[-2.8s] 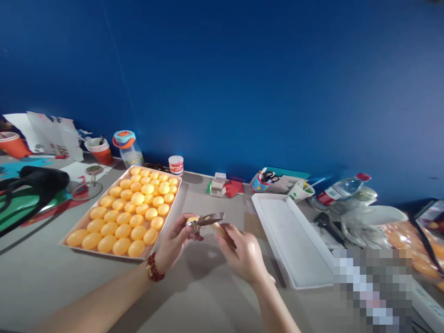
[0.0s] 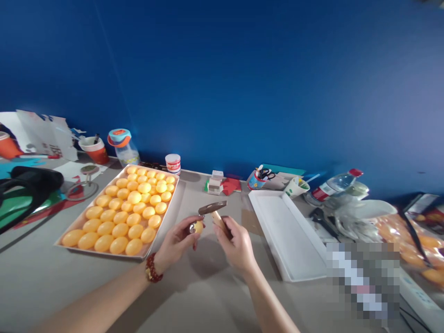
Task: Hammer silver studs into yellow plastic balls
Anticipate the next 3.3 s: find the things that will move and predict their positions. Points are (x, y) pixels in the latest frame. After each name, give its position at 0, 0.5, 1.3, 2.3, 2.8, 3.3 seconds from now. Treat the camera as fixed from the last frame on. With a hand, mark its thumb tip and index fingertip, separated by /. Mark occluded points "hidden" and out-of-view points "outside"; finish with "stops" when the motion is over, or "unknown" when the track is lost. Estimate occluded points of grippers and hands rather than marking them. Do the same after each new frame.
small hammer with wooden handle: (222, 225) (220, 226) (215, 232) (222, 244) stops
yellow ball with silver studs: (197, 227) (196, 224) (199, 236) (216, 221) stops
left hand: (199, 233)/(203, 219) (197, 229)/(202, 220) (202, 243)/(203, 224) (217, 227)/(226, 207) (215, 231)/(224, 213) (217, 227)/(222, 215)
right hand: (217, 226)/(218, 232) (216, 228)/(216, 232) (207, 234)/(213, 238) (221, 219)/(216, 226) (218, 221)/(216, 219) (219, 220)/(217, 222)

